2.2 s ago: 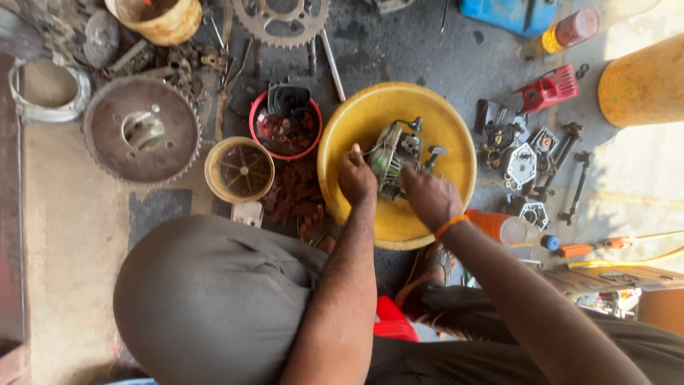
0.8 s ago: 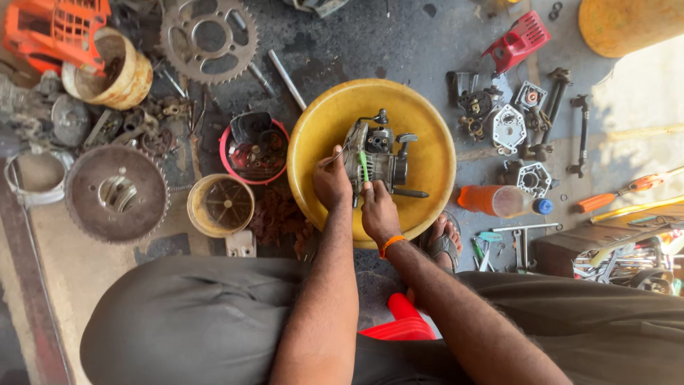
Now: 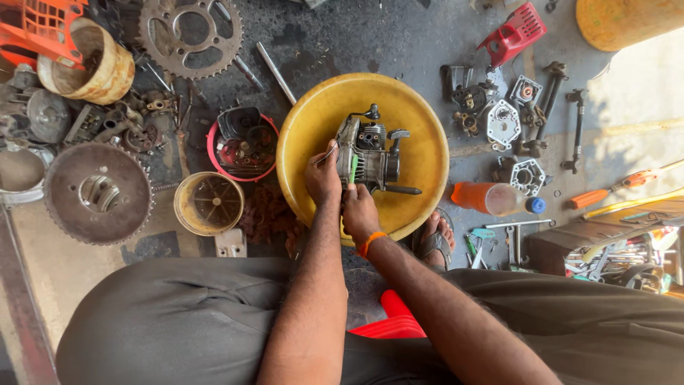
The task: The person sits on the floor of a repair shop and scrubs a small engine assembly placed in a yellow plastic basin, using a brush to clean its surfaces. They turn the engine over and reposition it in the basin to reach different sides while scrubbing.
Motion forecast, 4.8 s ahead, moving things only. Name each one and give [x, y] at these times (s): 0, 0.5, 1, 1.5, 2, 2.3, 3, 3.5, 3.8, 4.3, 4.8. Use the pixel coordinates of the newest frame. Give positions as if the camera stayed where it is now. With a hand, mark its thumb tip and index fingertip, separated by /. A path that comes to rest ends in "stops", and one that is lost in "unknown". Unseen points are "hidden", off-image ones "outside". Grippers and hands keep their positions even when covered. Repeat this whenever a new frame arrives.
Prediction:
green toothbrush: [353, 176] [357, 183] [413, 186] [419, 185] [425, 183] [397, 179] [388, 182] [371, 178] [373, 184] stops
left hand: [334, 141]/[330, 153] [335, 138]/[331, 148] [336, 143]/[332, 148] [366, 150]/[344, 153] [359, 139]/[346, 159] [368, 134]/[348, 150] [370, 141]/[347, 155] [366, 139]/[342, 151] [367, 142]/[347, 154] [368, 142]/[350, 159] [369, 140]/[346, 153]
right hand: [354, 188]/[347, 199] [353, 190]/[347, 203] [429, 202]/[420, 199] [416, 169]/[410, 165] [446, 195]/[441, 195] [416, 187]/[409, 197] [397, 184]/[399, 185] [374, 176]/[380, 184] [376, 191]/[384, 195] [376, 194]/[383, 198] [354, 189]/[355, 198]

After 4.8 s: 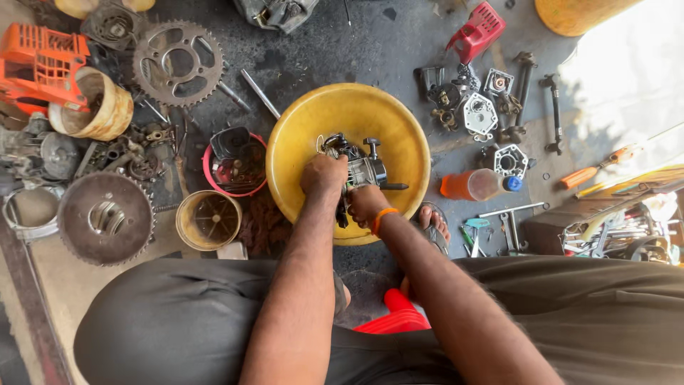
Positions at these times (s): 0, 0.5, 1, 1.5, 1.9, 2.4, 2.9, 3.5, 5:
green toothbrush: [353, 197] [351, 197] [349, 200] [358, 199] [352, 203] [352, 199] [356, 198] [357, 203] [375, 212]
left hand: [346, 156]/[327, 171] [345, 159]/[334, 177] [348, 160]/[326, 172] [347, 163]/[331, 181] [347, 164]/[327, 179] [346, 164]/[325, 178] [346, 164]/[326, 178] [349, 165]/[335, 182] [351, 161]/[334, 177]
right hand: [338, 204]/[341, 213] [345, 198]/[348, 207] [350, 201]/[347, 215] [362, 209]/[368, 210] [355, 200]/[351, 214] [356, 214]/[362, 221] [368, 211]/[372, 206] [359, 212]/[367, 216] [380, 222]/[387, 233]

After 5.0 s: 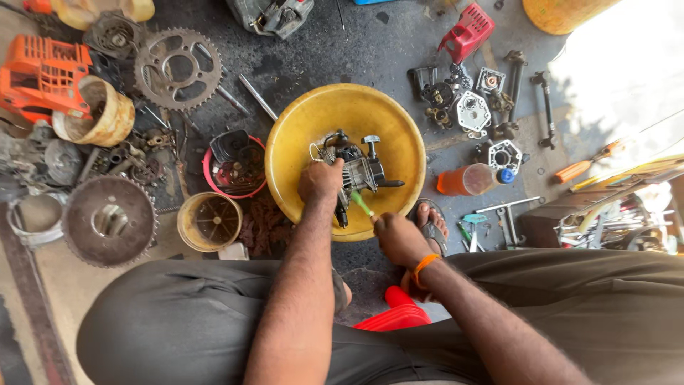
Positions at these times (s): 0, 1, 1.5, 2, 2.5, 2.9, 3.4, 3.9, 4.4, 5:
small metal engine assembly: [354, 171] [346, 171] [327, 170] [339, 163] stops
green toothbrush: [367, 210] hidden hidden [375, 178] [366, 182] [354, 178] [359, 176] [354, 177] [345, 184] [342, 179]
left hand: [341, 161]/[326, 177] [336, 169]/[303, 180] [317, 174]/[301, 178] [331, 162]/[322, 169] [328, 150]/[309, 167] [328, 152]/[311, 171] [330, 152]/[316, 170] [330, 154]/[314, 172] [326, 154]/[310, 171] [327, 156]/[301, 165]
right hand: [371, 220]/[379, 231] [380, 160]/[380, 161] [367, 166]/[369, 168] [377, 177]/[383, 179] [381, 191]/[374, 187] [363, 187]/[369, 187] [368, 184]/[373, 183] [359, 191]/[360, 190] [354, 191]/[360, 196] [349, 182]/[354, 188]

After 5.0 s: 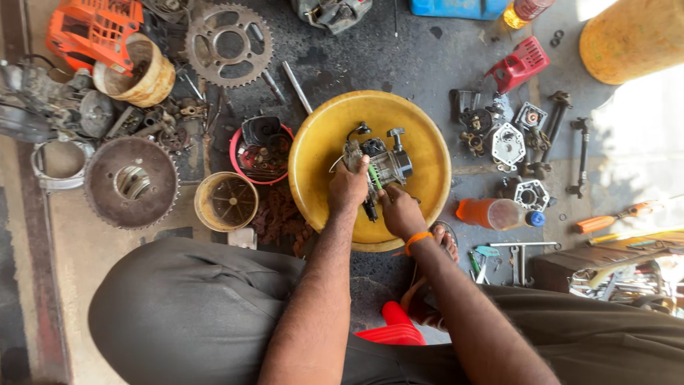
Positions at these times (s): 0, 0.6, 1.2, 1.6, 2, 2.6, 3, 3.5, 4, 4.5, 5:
green toothbrush: [376, 183] [391, 181] [381, 183] [377, 174] [377, 179] [380, 169] [382, 190] [379, 171] [382, 190] [383, 178] [389, 185]
right hand: [383, 188]/[386, 195] [396, 197]/[397, 192] [385, 196]/[391, 203] [380, 187]/[386, 195] [383, 196]/[388, 200] [384, 185]/[390, 189] [384, 195]/[391, 201] [384, 190]/[390, 194] [383, 197]/[388, 200] [387, 196]/[393, 201] [393, 199]/[398, 202]

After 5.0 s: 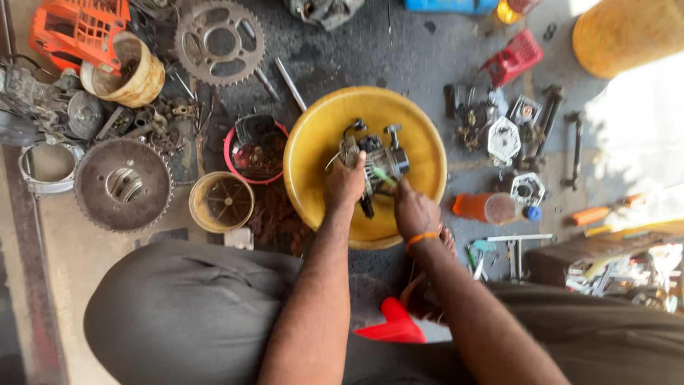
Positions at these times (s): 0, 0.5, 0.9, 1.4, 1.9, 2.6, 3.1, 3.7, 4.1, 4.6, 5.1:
small metal engine assembly: [374, 164] [373, 165] [373, 166] [373, 167] [375, 165] [375, 166] [374, 165] [372, 166] [358, 171] [369, 178] [379, 179]
green toothbrush: [387, 179] [372, 187] [387, 170] [374, 173] [374, 170] [375, 172] [375, 171] [431, 175] [394, 192] [407, 172] [391, 163]
left hand: [364, 154]/[340, 157] [361, 155]/[336, 159] [351, 154]/[336, 162] [351, 159]/[335, 167] [356, 157]/[339, 165] [355, 160]/[340, 168] [354, 159]/[339, 169] [352, 178]/[338, 151] [328, 173]/[335, 140] [364, 173]/[359, 151] [374, 158]/[362, 145]
right hand: [391, 193]/[397, 196] [376, 194]/[379, 203] [391, 184]/[401, 187] [386, 182]/[391, 184] [389, 184]/[393, 181] [378, 179]/[376, 195] [380, 179]/[378, 193] [432, 182]/[442, 182] [396, 194]/[399, 195] [429, 179]/[431, 179] [395, 160]/[402, 154]

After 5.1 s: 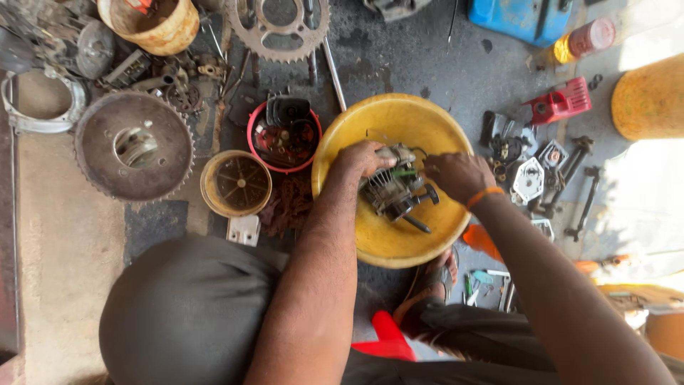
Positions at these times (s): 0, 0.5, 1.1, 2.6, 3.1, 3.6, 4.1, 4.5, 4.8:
green toothbrush: [414, 172] [409, 165] [406, 167] [414, 181] [414, 180] [411, 171] [403, 188] [408, 179] [444, 183]
left hand: [394, 161]/[382, 144] [397, 163]/[383, 148] [396, 164]/[385, 151] [399, 170]/[389, 155] [401, 170]/[391, 153] [396, 167]/[388, 154] [395, 167]/[388, 151] [396, 164]/[385, 152] [403, 166]/[383, 145]
right hand: [420, 171]/[426, 165] [423, 166]/[437, 163] [420, 168]/[431, 168] [432, 200]/[428, 188] [423, 191]/[430, 182] [426, 187]/[426, 174] [416, 196]/[422, 198] [416, 193]/[425, 199] [453, 198]/[459, 201]

